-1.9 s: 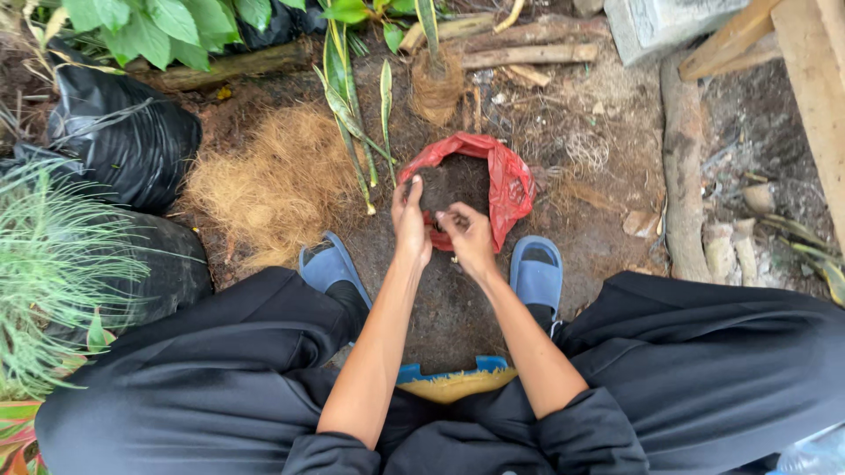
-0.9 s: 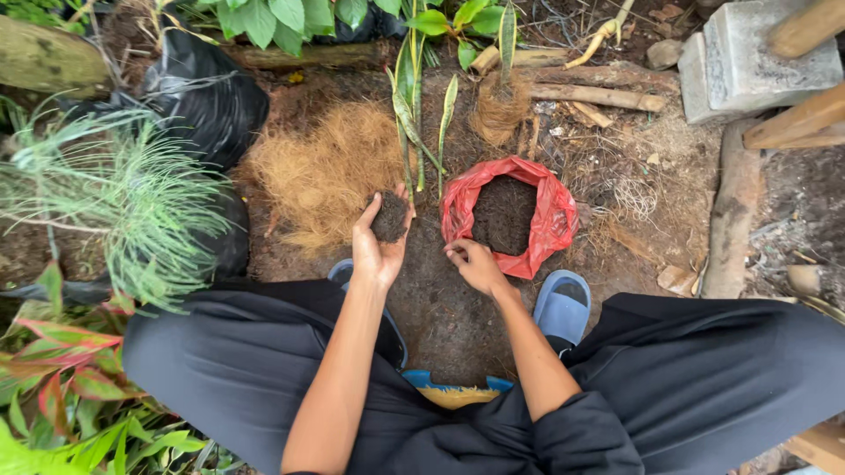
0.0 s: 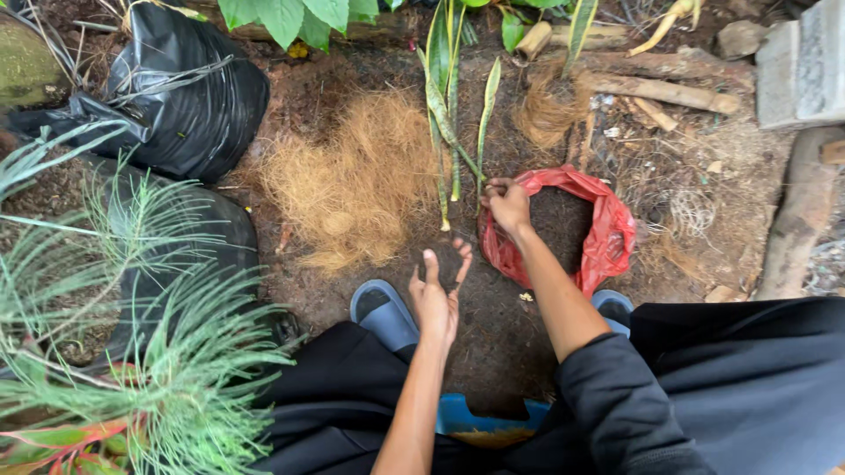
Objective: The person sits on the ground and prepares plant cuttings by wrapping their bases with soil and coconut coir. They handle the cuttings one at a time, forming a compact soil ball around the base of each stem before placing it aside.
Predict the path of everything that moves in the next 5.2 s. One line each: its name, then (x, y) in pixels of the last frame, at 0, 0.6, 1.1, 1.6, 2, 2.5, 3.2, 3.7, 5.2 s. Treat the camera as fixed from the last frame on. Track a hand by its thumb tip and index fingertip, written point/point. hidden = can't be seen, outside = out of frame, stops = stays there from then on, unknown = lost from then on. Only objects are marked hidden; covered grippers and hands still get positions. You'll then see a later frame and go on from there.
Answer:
yellow-edged snake plant leaf cutting: (485, 119) (485, 119) (524, 118) (551, 178) (578, 186) (594, 123) (603, 181) (650, 196) (736, 159)
dark soil ball: (444, 265) (448, 268) (449, 270) (449, 273) (444, 277) (444, 286) (532, 356) (558, 362) (611, 348)
left hand: (426, 252)/(444, 243) (415, 254)/(449, 242) (415, 257)/(450, 245) (418, 259)/(452, 247) (413, 264)/(448, 253) (415, 266)/(444, 259) (504, 322)/(556, 326) (528, 300)/(578, 339) (620, 294)/(635, 330)
right hand: (489, 188)/(488, 183) (497, 178)/(497, 170) (504, 169)/(504, 153) (508, 191)/(519, 176) (506, 197)/(513, 189) (547, 193)/(557, 173) (569, 289)/(570, 263) (593, 307)/(594, 283) (649, 263)/(649, 234)

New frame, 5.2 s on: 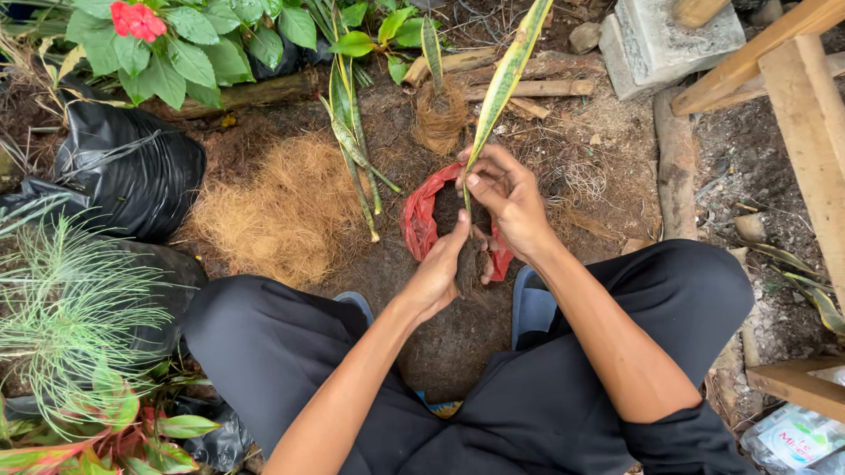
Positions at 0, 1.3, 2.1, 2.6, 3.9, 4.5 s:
yellow-edged snake plant leaf cutting: (502, 86) (533, 62) (518, 62) (513, 60) (512, 59) (514, 45)
dark soil ball: (469, 263) (464, 225) (450, 230) (455, 223) (465, 220) (476, 221)
left hand: (460, 214)/(486, 244) (437, 169)/(481, 215) (412, 175)/(467, 219) (436, 182)/(459, 235) (492, 202)/(487, 226) (476, 193)/(485, 186)
right hand: (466, 180)/(460, 158) (479, 155)/(481, 132) (465, 161)/(467, 139) (462, 161)/(463, 139) (478, 155)/(485, 130) (487, 137)/(492, 117)

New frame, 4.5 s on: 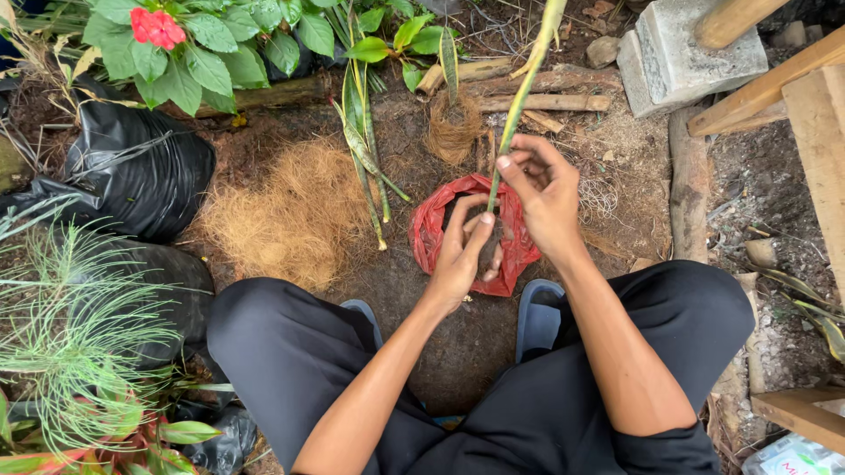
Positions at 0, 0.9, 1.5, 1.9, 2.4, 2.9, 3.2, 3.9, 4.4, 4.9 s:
yellow-edged snake plant leaf cutting: (531, 74) (537, 72) (530, 80) (537, 88) (534, 85) (538, 87) (546, 88) (534, 80) (543, 87) (553, 97)
dark soil ball: (486, 245) (486, 252) (485, 259) (479, 263) (485, 251) (474, 244) (479, 239) (481, 247) (481, 247) (466, 234)
left hand: (487, 218)/(496, 211) (500, 228)/(508, 244) (488, 220)/(510, 232) (499, 229)/(485, 264) (476, 211)/(502, 254) (467, 205)/(482, 253) (465, 212)/(494, 233) (496, 224)/(505, 248) (472, 208)/(511, 230) (473, 213)/(483, 223)

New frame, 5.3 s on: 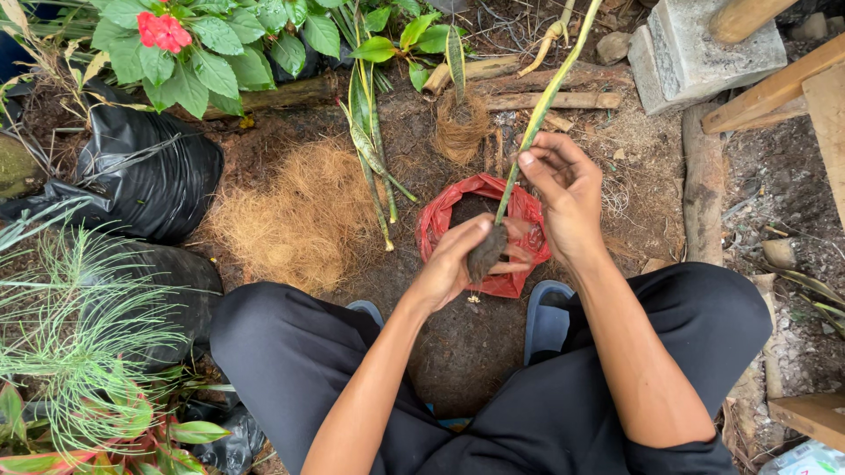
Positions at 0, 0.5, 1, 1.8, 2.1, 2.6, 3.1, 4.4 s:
yellow-edged snake plant leaf cutting: (548, 95) (549, 87) (578, 99) (558, 91) (560, 88) (581, 88) (536, 77) (533, 92)
dark soil ball: (486, 251) (473, 241) (463, 229) (460, 237) (464, 236) (463, 247) (466, 236) (458, 232)
left hand: (484, 220)/(512, 227) (496, 223)/(487, 252) (458, 196)/(476, 218) (452, 191)/(477, 212) (455, 195)/(485, 197) (456, 206)/(501, 224) (469, 206)/(486, 203) (452, 202)/(478, 206)
right hand: (522, 158)/(528, 141) (514, 170)/(514, 151) (523, 159)/(530, 151) (507, 177)/(507, 162) (517, 168)/(519, 154) (530, 182)/(528, 165) (495, 165)/(481, 160) (492, 166)/(473, 162)

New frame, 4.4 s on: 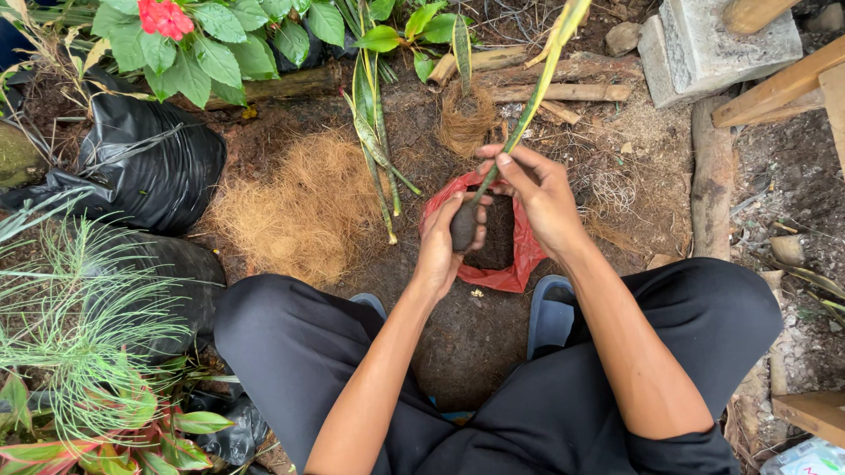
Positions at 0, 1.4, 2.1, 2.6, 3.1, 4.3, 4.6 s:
yellow-edged snake plant leaf cutting: (543, 82) (408, 121) (330, 125) (338, 128) (342, 115) (349, 111) (365, 131)
dark soil ball: (463, 226) (431, 228) (400, 219) (396, 215) (410, 231) (449, 227) (437, 224)
left hand: (458, 195)/(485, 199) (441, 202)/(439, 213) (409, 218)/(409, 196) (403, 204)/(412, 196) (381, 202)/(411, 182) (400, 185)/(442, 205) (389, 187)/(437, 200)
right hand: (500, 158)/(480, 153) (480, 223)/(482, 205) (487, 260)/(504, 226) (503, 248)/(510, 215) (500, 216)/(482, 205) (463, 221)/(453, 189) (454, 221)/(440, 193)

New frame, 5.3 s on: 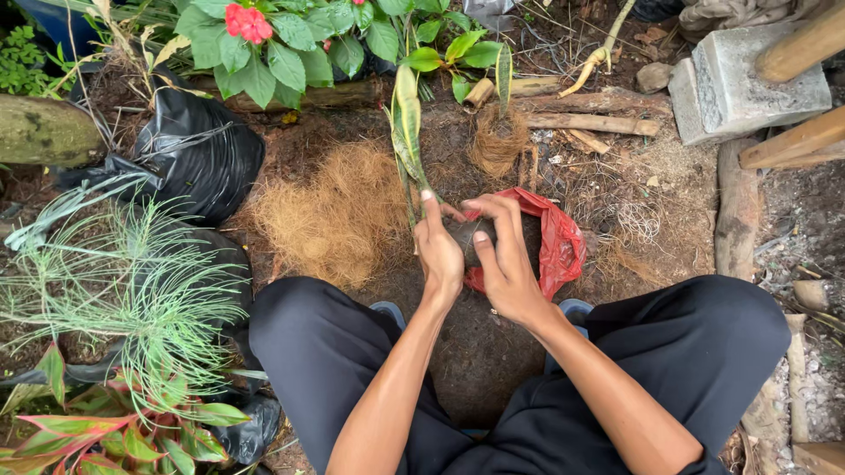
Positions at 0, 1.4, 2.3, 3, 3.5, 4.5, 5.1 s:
yellow-edged snake plant leaf cutting: (409, 125) (605, 116) (544, 87) (481, 91) (376, 92) (347, 89) (386, 148)
dark soil ball: (465, 240) (491, 258) (509, 250) (509, 238) (499, 246) (477, 241) (474, 228)
left hand: (424, 197)/(462, 225) (437, 221)/(445, 197) (534, 217)/(522, 225) (496, 204)/(515, 213) (474, 190)/(489, 212) (490, 208)/(484, 222) (447, 188)/(471, 201)
right hand: (480, 233)/(473, 205) (532, 214)/(485, 239) (637, 198)/(592, 176) (534, 213)/(525, 188) (544, 207)/(518, 193) (575, 189)/(548, 179) (536, 194)/(515, 176)

